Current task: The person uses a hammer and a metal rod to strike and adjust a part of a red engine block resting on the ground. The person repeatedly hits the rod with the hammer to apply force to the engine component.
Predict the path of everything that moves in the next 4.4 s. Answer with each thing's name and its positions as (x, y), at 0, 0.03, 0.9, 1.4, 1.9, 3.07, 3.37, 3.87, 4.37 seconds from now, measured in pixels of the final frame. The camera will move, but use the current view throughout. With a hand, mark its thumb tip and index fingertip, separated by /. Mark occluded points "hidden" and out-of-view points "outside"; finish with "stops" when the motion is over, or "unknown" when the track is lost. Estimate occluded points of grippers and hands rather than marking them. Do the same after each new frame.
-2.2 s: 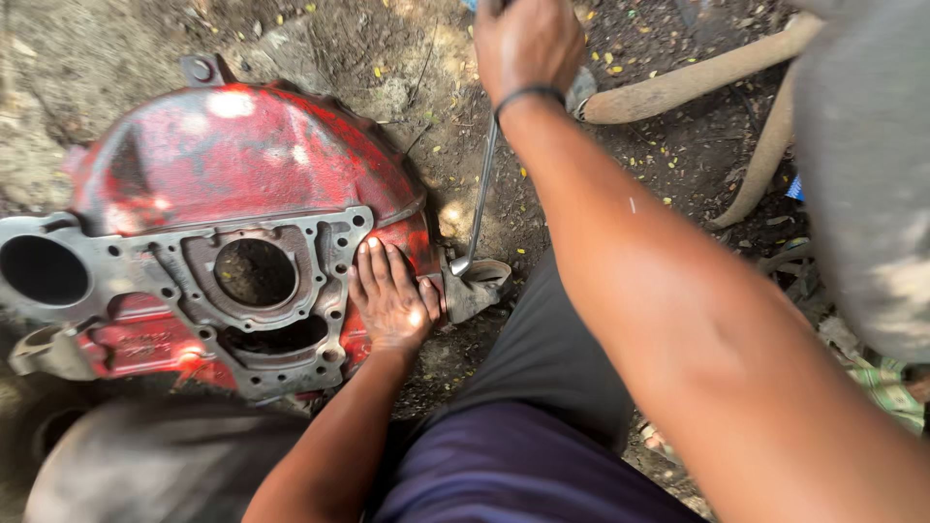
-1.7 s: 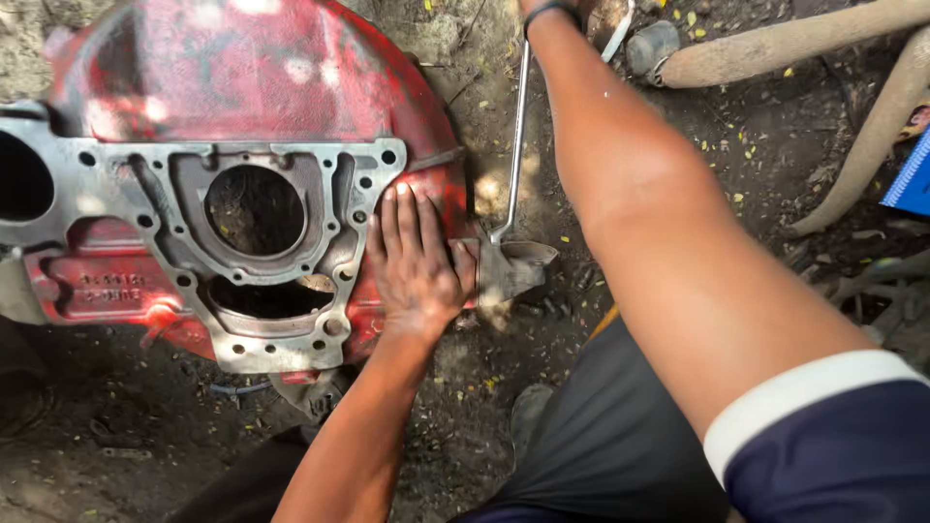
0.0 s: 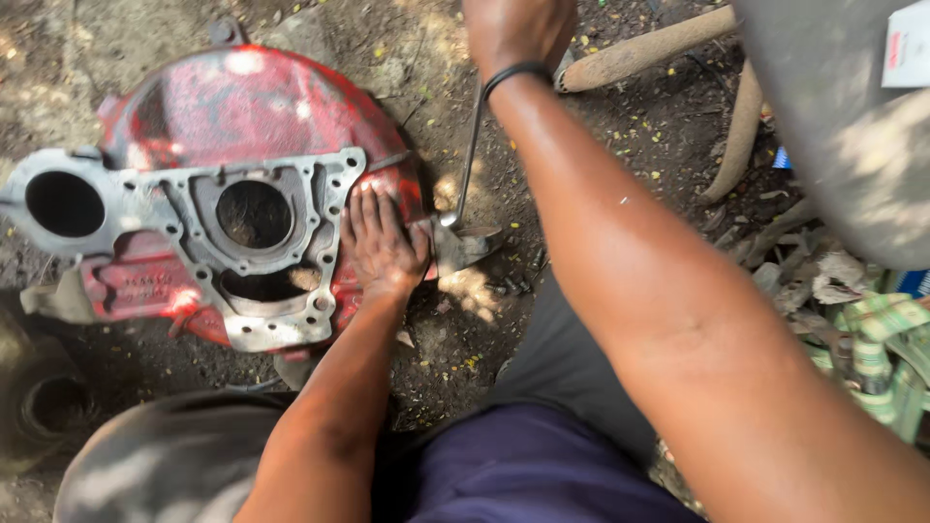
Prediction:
long metal offset ring wrench: (480, 107) (480, 107) (456, 96) (474, 108) (482, 117) (463, 72) (458, 59) (466, 90) (472, 73)
left hand: (415, 228)/(377, 189) (415, 227)/(377, 189) (415, 212)/(378, 173) (414, 219)/(374, 181) (411, 219)/(371, 183) (410, 195)/(370, 157) (411, 201)/(373, 162) (422, 193)/(385, 158) (412, 185)/(376, 147)

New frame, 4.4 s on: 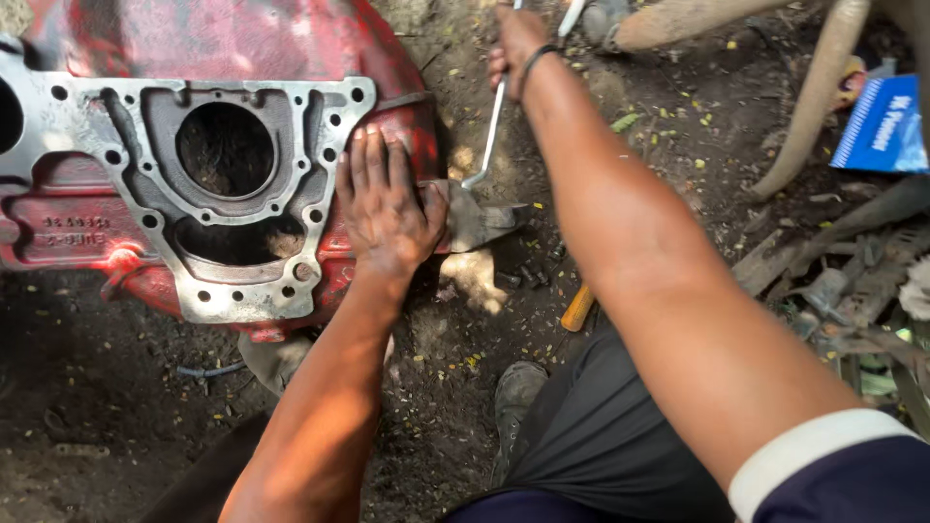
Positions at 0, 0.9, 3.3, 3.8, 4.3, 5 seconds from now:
long metal offset ring wrench: (509, 61) (528, 52) hidden (492, 25) (500, 32) (510, 40)
left hand: (433, 189)/(392, 139) (433, 191)/(388, 142) (436, 156)/(395, 103) (437, 154)/(401, 108) (437, 160)/(395, 101) (432, 167)/(393, 118)
right hand: (501, 7)/(490, 39) (524, 8)/(505, 54) unknown

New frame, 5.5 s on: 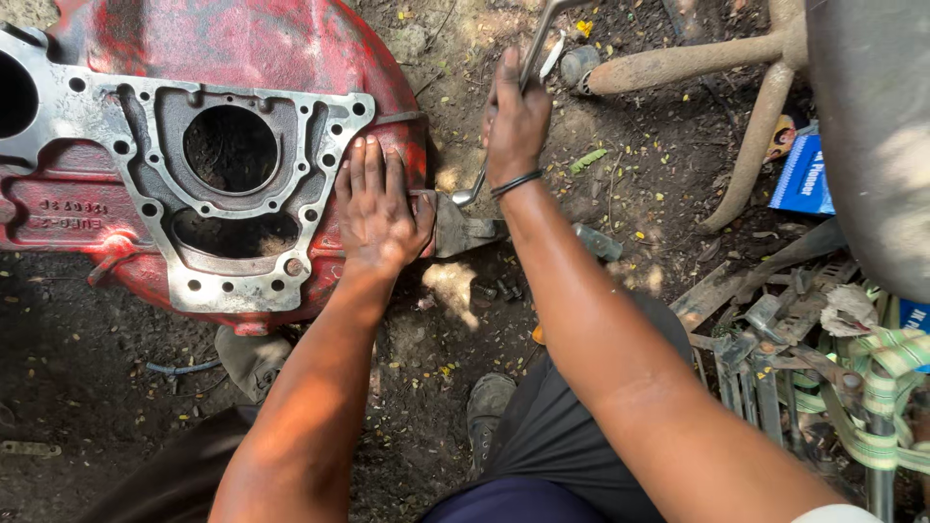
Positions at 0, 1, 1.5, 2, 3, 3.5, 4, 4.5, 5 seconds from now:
long metal offset ring wrench: (522, 84) (513, 50) (510, 37) hidden hidden (475, 105) (492, 81) (508, 86) (503, 82)
left hand: (423, 197)/(388, 150) (430, 178)/(394, 132) (441, 186)/(407, 135) (429, 178)/(396, 125) (431, 193)/(397, 142) (432, 204)/(399, 153) (430, 195)/(397, 148) (424, 196)/(388, 147) (423, 194)/(388, 147)

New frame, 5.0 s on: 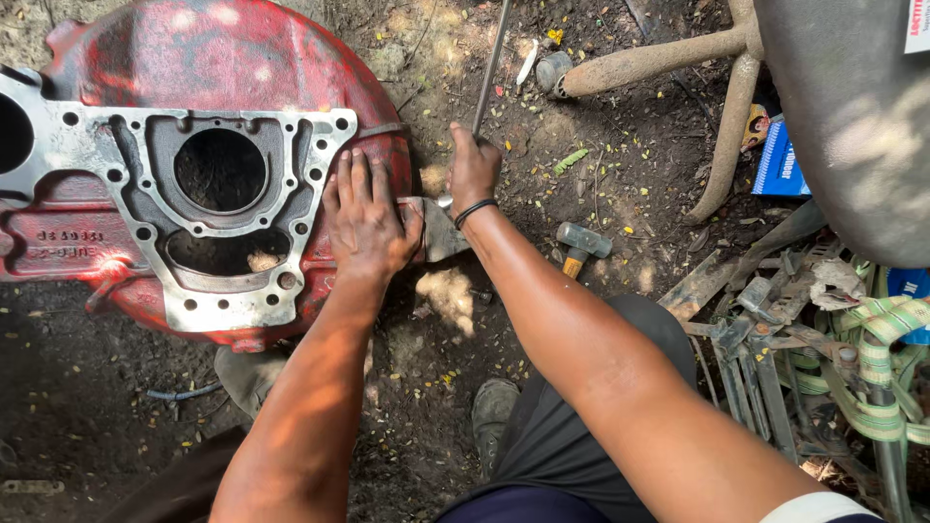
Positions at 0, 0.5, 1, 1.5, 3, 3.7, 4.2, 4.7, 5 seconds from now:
long metal offset ring wrench: (485, 90) (488, 83) (489, 78) (485, 84) (485, 87) (468, 85) (463, 93) (458, 100) (461, 113)
left hand: (412, 206)/(373, 160) (413, 204)/(375, 156) (412, 206)/(372, 156) (412, 199)/(372, 151) (410, 202)/(378, 153) (412, 188)/(382, 141) (409, 201)/(384, 155) (410, 190)/(385, 151) (406, 195)/(377, 148)
right hand: (458, 132)/(461, 159) (455, 127)/(453, 147) outside outside outside outside unknown

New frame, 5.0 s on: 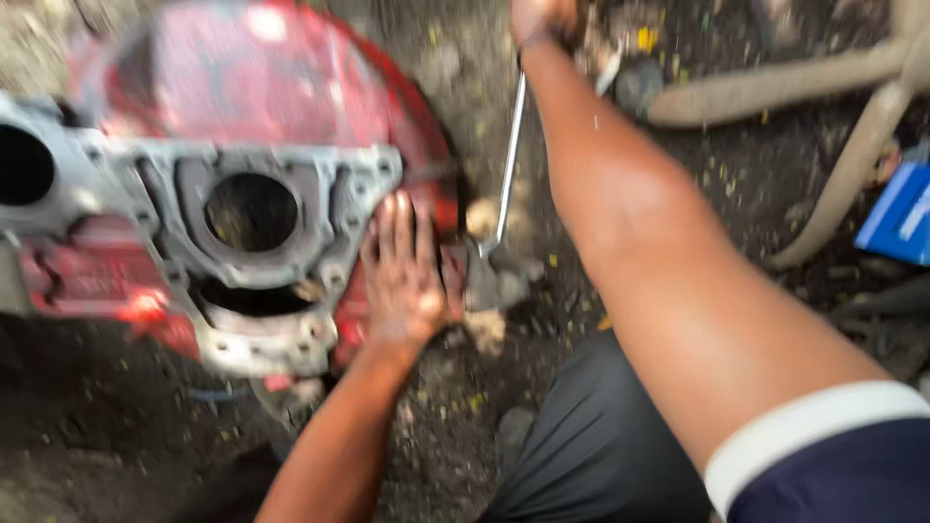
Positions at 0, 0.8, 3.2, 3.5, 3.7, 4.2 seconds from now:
long metal offset ring wrench: (519, 116) (552, 156) hidden (528, 86) (518, 65) (512, 62)
left hand: (448, 262)/(417, 204) (447, 269)/(416, 219) (434, 235)/(398, 181) (433, 243)/(401, 185) (432, 235)/(403, 181) (432, 208)/(402, 144)
right hand: outside/(538, 2) (541, 134)/(524, 169) unknown

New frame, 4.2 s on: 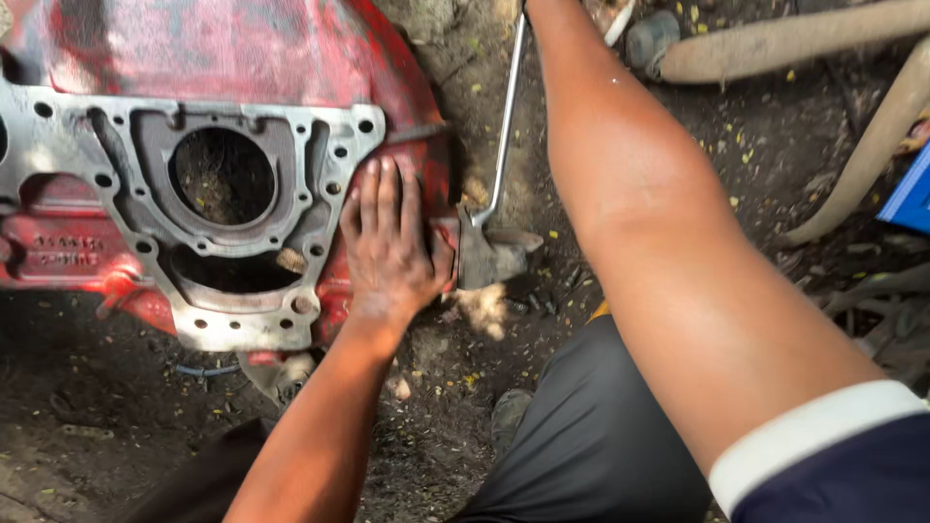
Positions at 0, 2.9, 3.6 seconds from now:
left hand: (435, 232)/(403, 168) (434, 245)/(404, 190) (438, 229)/(403, 167)

